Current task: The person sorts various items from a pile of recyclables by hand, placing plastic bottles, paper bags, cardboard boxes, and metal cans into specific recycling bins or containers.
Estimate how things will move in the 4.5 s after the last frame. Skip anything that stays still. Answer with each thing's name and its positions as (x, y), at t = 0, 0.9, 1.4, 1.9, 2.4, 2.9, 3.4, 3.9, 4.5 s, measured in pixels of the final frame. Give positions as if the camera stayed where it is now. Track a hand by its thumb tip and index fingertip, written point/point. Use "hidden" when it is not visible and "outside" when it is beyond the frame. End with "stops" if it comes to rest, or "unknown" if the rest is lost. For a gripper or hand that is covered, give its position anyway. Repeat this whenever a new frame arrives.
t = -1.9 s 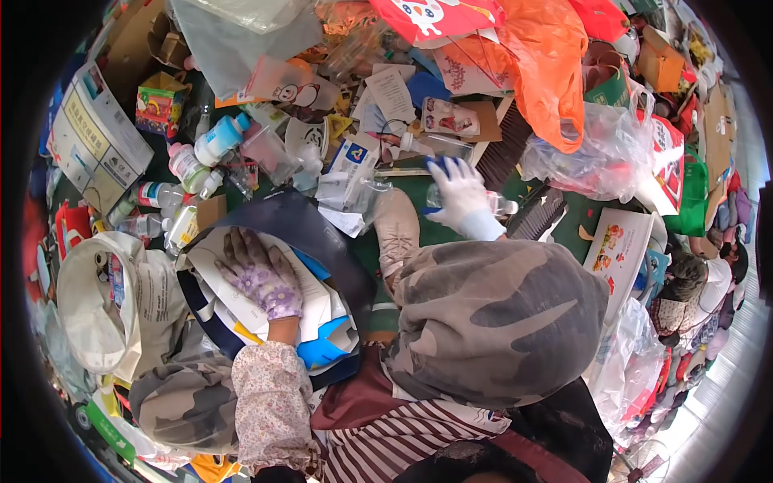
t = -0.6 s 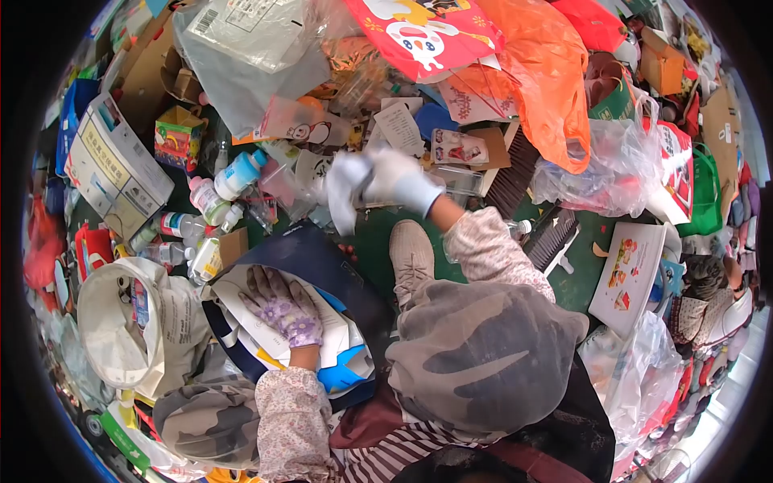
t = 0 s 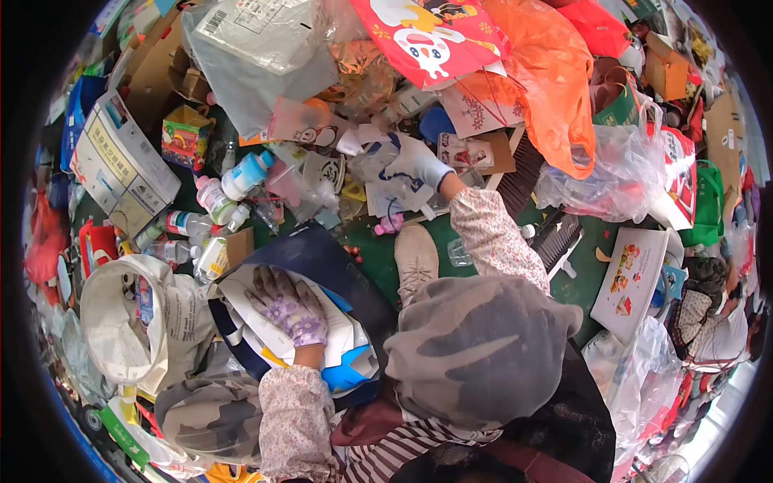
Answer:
bunch of white papers with blue logo: (389, 173) (288, 364) (316, 350) (320, 336) (278, 341) (289, 342) (283, 337) (292, 343) (290, 345)
clear plastic wrapper: hidden hidden hidden (264, 265) (192, 343) outside (281, 458) (164, 452) (152, 432)
navy bag of paper: (302, 314) (298, 334) (299, 371) (295, 333) (297, 349) (289, 355) (283, 350) (287, 357) (281, 360)
left hand: (304, 287)/(277, 266) (259, 301)/(268, 282) (294, 331)/(248, 302) (288, 302)/(259, 273) (212, 380)/(193, 358) outside (275, 454)/(273, 449) (182, 475)/(176, 473) (164, 416)/(150, 414)
right hand: (386, 176)/(394, 136) (267, 365)/(249, 317) (302, 295)/(263, 301) (280, 335)/(301, 305) (310, 318)/(311, 307) (304, 333)/(292, 302) (304, 331)/(292, 298) (302, 334)/(292, 303) (295, 333)/(284, 300)

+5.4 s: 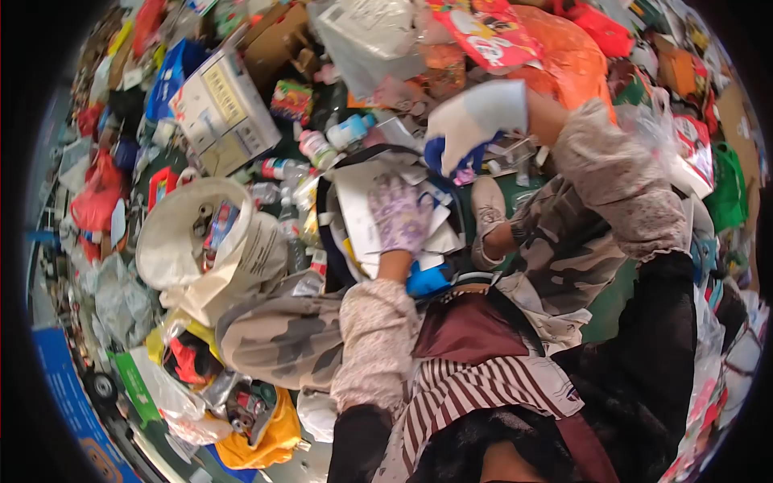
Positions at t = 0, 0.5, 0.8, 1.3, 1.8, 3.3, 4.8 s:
bunch of white papers with blue logo: (429, 227) (448, 204) stops
white sheet with flower drawings: (527, 97) (527, 97) (527, 97) (527, 97) (527, 97) (498, 70) (338, 196)
brown card with pink and white label: (525, 129) (525, 129) (525, 129) (519, 126) (510, 140) hidden hidden
navy bag of paper: (393, 223) (399, 217) (399, 203) (399, 201) (399, 201) (399, 201) (440, 227)
right hand: (450, 177)/(446, 166) (544, 150)/(531, 130) (500, 168)/(500, 144) (533, 138)/(528, 119) (521, 156)/(522, 138) (506, 90)/(509, 85) (382, 184)/(371, 181)

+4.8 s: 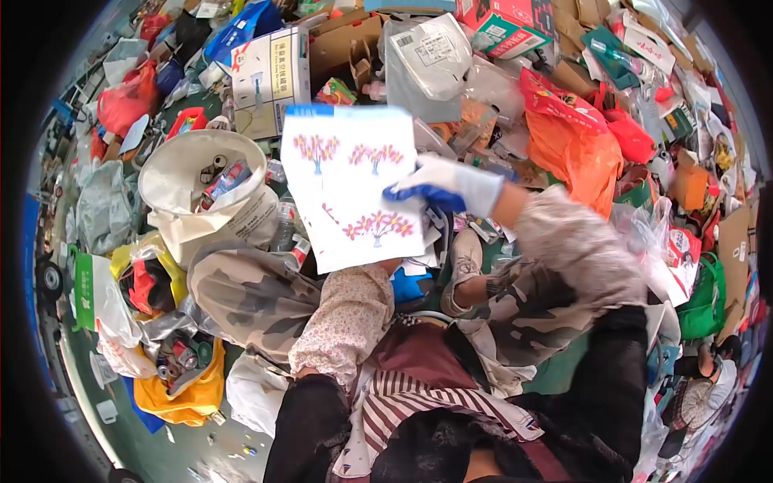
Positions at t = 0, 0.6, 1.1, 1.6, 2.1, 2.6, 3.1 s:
white sheet with flower drawings: (353, 187) (369, 224) (378, 229) (381, 222) stops
frosted plastic cup with panda print: (428, 144) (428, 144) (428, 144) (495, 121) (509, 131) stops
navy bag of paper: (423, 256) (385, 248) (387, 239) (388, 229) stops
left hand: (420, 227)/(411, 213) (403, 214)/(393, 184) (423, 235)/(414, 204) (426, 233)/(413, 202) unknown
right hand: (393, 190)/(383, 187) (400, 235)/(396, 225) (440, 152)/(448, 154) (455, 142)/(473, 131) (423, 158)/(428, 148) (435, 169)/(438, 175) (443, 140)/(460, 123)

